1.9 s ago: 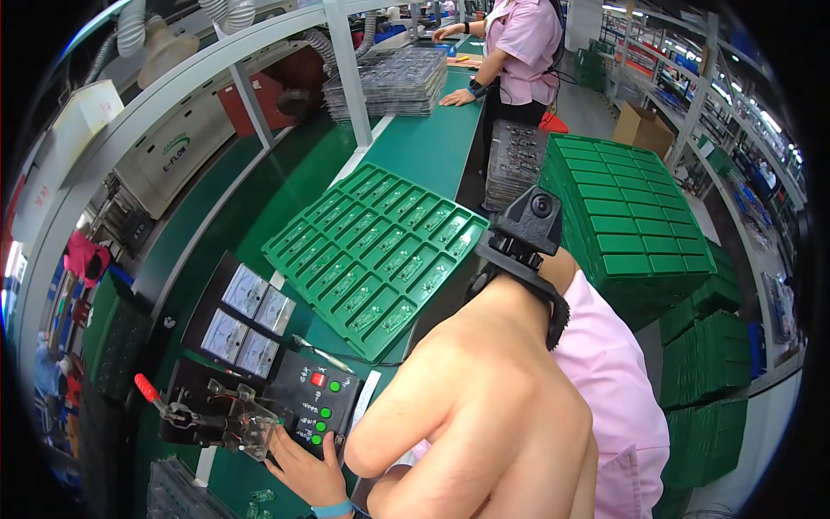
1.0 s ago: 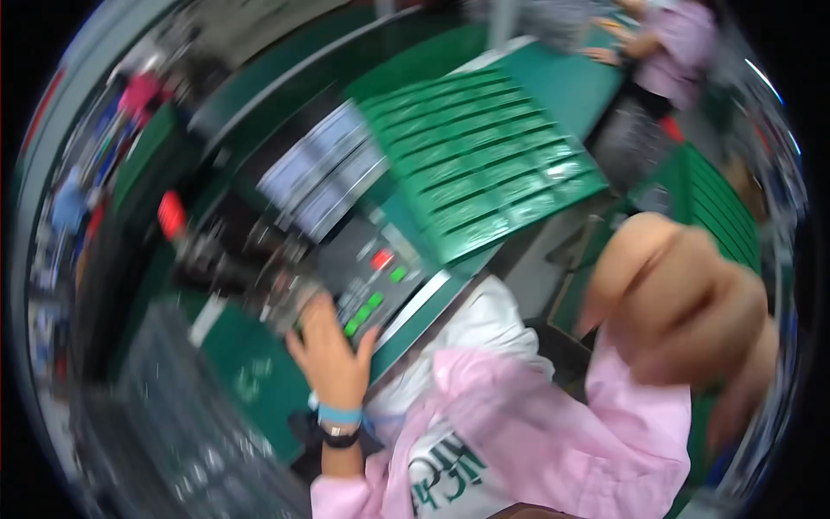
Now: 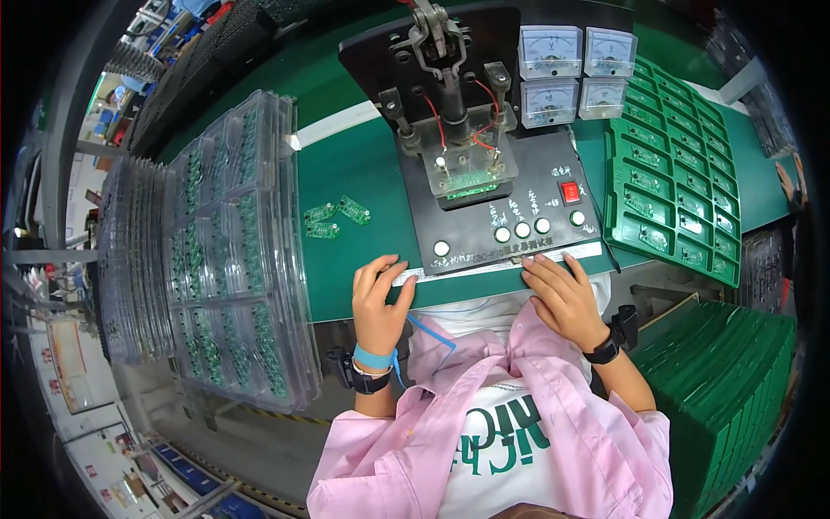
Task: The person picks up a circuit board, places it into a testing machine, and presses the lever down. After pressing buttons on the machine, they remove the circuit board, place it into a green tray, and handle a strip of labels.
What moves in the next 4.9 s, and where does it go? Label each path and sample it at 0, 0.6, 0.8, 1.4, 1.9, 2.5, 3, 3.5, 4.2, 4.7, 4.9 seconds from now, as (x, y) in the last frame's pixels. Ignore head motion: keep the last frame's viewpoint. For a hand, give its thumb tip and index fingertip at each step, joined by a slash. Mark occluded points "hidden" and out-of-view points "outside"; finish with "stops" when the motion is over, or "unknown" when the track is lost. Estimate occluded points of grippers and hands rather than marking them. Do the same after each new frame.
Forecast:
red-handled clamp lever: outside outside outside outside (471, 153) (471, 153) (453, 160) outside stops
small green circuit board: (471, 189) (471, 189) (471, 189) (471, 189) (471, 189) (471, 189) (471, 189) (471, 189) (652, 118) (696, 105) hidden
small green circuit board: (354, 210) (354, 210) (354, 210) (354, 210) (354, 210) (354, 210) (354, 210) (354, 210) (356, 205) (433, 205) (481, 207)
left hand: (409, 280)/(403, 268) (411, 284)/(401, 280) (407, 281)/(399, 279) (399, 27)/outside (401, 233)/(394, 198) (435, 243)/(413, 185) (438, 250)/(413, 178) (328, 242)/(325, 222) (345, 202)/(343, 195) (411, 242)/(413, 220) (443, 238)/(451, 214)
right hand: (536, 298)/(525, 274) (539, 294)/(526, 273) (540, 293)/(527, 274) (559, 295)/(549, 281) (553, 270)/(550, 256) (516, 274)/(507, 247) (474, 282)/(441, 228) (493, 221)/(471, 205) (559, 196)/(558, 185) (684, 106)/(692, 103) (678, 106)/(687, 108)

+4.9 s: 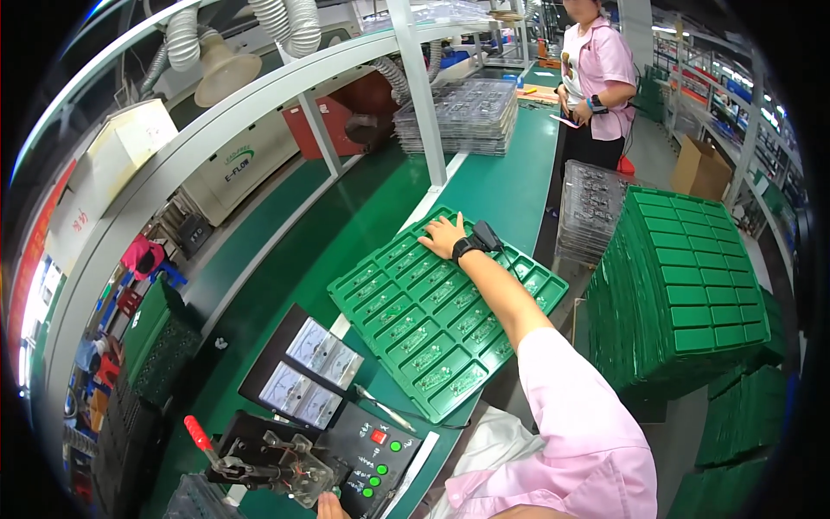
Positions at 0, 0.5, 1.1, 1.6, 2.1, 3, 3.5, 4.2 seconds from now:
red-handled clamp lever: (197, 433) (197, 433) (277, 484) (197, 429) stops
small green circuit board: (336, 492) (330, 474) (323, 486) (315, 497) (315, 497) (315, 497) (423, 425) (545, 305)
small green circuit board: outside outside outside outside outside outside outside (318, 487)
left hand: (349, 511)/(339, 496) (361, 489)/(330, 472) (380, 514)/(361, 501) (351, 518)/(329, 508) (354, 514)/(311, 492) outside outside/(286, 516) (338, 497)/(328, 478)
right hand: (419, 242)/(427, 231) (349, 257)/(345, 229) outside/(263, 504) (421, 484)/(392, 478) (418, 488)/(390, 480) (356, 493)/(335, 494) (359, 486)/(351, 482) (545, 300)/(548, 297)

